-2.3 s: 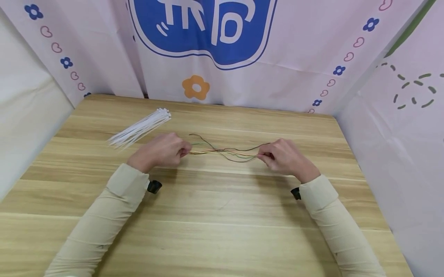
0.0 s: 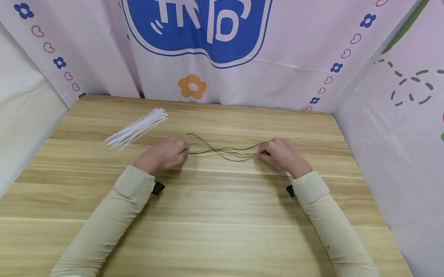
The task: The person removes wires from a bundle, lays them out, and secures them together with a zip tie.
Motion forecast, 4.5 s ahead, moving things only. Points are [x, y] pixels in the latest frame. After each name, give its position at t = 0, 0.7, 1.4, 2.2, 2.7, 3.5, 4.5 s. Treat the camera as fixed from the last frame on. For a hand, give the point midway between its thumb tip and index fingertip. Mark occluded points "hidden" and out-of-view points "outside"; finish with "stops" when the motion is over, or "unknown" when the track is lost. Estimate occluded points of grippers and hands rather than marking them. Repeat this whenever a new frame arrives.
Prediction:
left hand: [181, 155] [188, 159] [204, 160] [220, 158] [223, 162] [212, 159] [200, 155]
right hand: [254, 157] [248, 158] [227, 160] [211, 158] [217, 160] [233, 156] [229, 145]

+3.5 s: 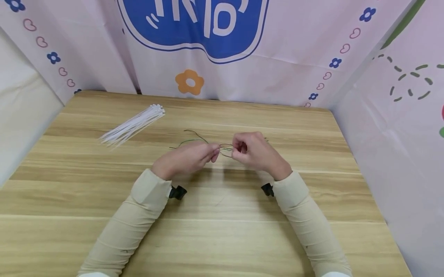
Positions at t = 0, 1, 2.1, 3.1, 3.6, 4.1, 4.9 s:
left hand: [210, 156] [198, 152] [168, 149] [165, 150] [164, 149] stops
right hand: [231, 152] [227, 142] [238, 160] [250, 158] [254, 156] stops

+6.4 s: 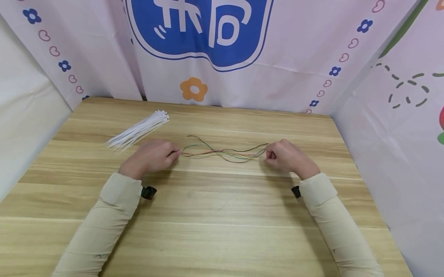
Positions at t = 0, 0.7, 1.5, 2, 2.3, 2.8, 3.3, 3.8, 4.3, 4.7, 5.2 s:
left hand: [169, 156] [170, 159] [160, 139] [153, 129] [154, 126] [157, 124] [161, 122] [163, 121] [162, 118] [163, 111] [165, 103]
right hand: [262, 161] [249, 157] [234, 158] [235, 161] [237, 160] [240, 159] stops

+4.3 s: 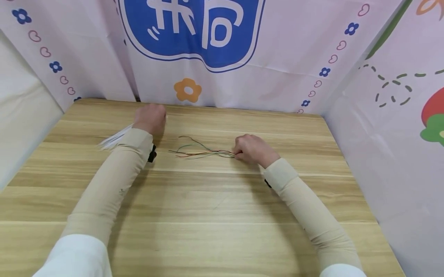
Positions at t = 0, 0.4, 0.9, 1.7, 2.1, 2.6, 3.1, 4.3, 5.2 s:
white zip tie: hidden [166, 111] [173, 111] [186, 112] [196, 123] [211, 138] [225, 150] [246, 170] [247, 188]
left hand: [156, 119] [157, 111] [158, 104] [179, 114] [190, 124] [205, 139] [217, 151] [209, 148] [210, 154]
right hand: [234, 157] [234, 157] [234, 157] [230, 158] [229, 158] [226, 156] [219, 152] [250, 176] [258, 202]

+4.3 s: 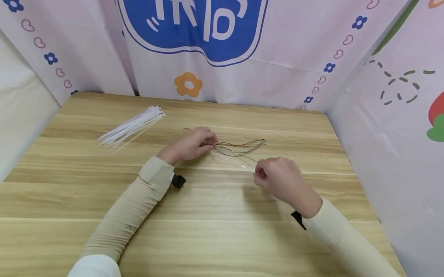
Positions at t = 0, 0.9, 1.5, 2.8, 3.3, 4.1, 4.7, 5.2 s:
white zip tie: [248, 168] [249, 187] [230, 179] [228, 156] [226, 154] stops
left hand: [210, 146] [211, 151] [210, 154] [212, 154] [213, 142] [219, 137] stops
right hand: [252, 174] [261, 202] [235, 197] [220, 177] [220, 176] [215, 177] [222, 179] [225, 173]

